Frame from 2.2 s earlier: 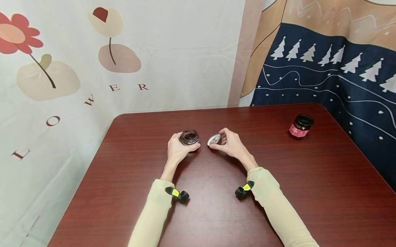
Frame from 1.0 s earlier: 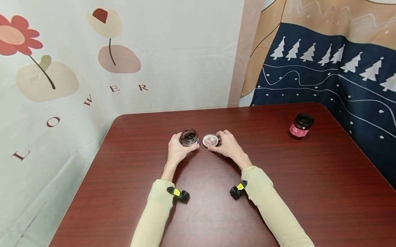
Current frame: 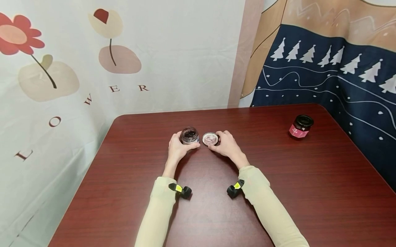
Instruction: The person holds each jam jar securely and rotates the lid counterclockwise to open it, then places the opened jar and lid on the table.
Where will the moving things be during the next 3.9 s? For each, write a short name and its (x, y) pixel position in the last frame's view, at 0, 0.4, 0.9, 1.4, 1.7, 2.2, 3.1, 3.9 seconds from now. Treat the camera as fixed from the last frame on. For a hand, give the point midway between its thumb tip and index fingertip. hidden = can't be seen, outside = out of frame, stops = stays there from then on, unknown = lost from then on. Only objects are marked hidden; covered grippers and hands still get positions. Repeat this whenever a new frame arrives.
left hand: (186, 138) (186, 138) (186, 136) (184, 133) (184, 131) (184, 126) (182, 123) (187, 124)
right hand: (207, 141) (208, 141) (208, 141) (208, 141) (207, 139) (207, 134) (209, 130) (216, 128)

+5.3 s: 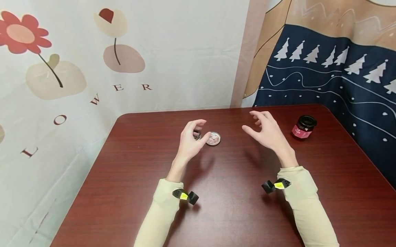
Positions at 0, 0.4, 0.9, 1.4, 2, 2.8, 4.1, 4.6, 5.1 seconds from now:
pink-labeled jam jar with black lid: (304, 128) (304, 128) (304, 128) (304, 128) (304, 128) (304, 126) (300, 131) (298, 132) (295, 134)
left hand: (202, 128) (205, 128) (210, 127) (213, 127) (218, 127) (225, 127) (237, 132) (244, 134) (250, 138)
right hand: (242, 120) (251, 117) (266, 113) (278, 112) (287, 114) (298, 117) (295, 124) (294, 127) (292, 129)

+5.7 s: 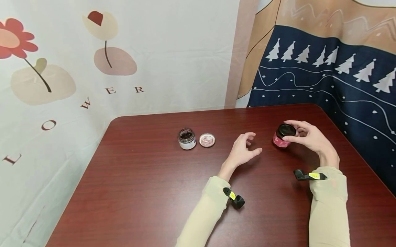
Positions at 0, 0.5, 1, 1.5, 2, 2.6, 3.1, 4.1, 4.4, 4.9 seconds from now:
pink-labeled jam jar with black lid: (284, 136) (280, 137) (276, 139) (276, 140) (275, 140) (274, 140) (274, 137) (272, 132) (269, 131) (266, 131)
left hand: (253, 142) (261, 142) (264, 143) (269, 143) (273, 142) (272, 142) (270, 139) (269, 134) (266, 133) (263, 134)
right hand: (281, 131) (278, 132) (273, 134) (272, 135) (272, 137) (271, 137) (270, 133) (268, 127) (265, 125) (261, 125)

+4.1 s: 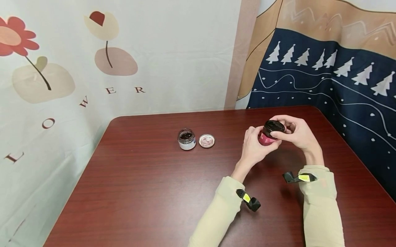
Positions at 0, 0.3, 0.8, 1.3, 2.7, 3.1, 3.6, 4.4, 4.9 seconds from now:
pink-labeled jam jar with black lid: (271, 133) (268, 132) (265, 132) (263, 131) (246, 134) (240, 136) (233, 137) (226, 141) (218, 143)
left hand: (268, 135) (266, 134) (263, 135) (260, 134) (244, 139) (239, 141) (232, 143) (225, 146) (217, 148)
right hand: (268, 128) (265, 127) (261, 126) (258, 126) (240, 130) (234, 133) (227, 135) (219, 139) (211, 143)

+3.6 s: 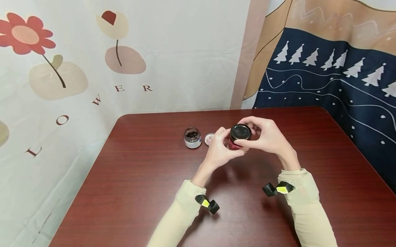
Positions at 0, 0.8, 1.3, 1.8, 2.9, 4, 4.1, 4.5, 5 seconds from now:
pink-labeled jam jar with black lid: (239, 137) (232, 139) (224, 142) stops
left hand: (238, 142) (231, 145) (223, 147) (220, 145) (218, 144) (218, 148) stops
right hand: (233, 134) (225, 138) (217, 142) (215, 140) stops

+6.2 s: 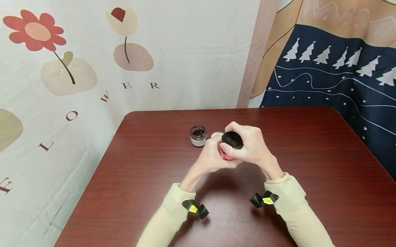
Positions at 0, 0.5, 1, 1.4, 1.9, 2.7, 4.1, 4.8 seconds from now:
pink-labeled jam jar with black lid: (230, 145) (229, 144) (227, 140) stops
left hand: (233, 154) (232, 153) (227, 147) (224, 141) (225, 142) (229, 149) (225, 143) (227, 144)

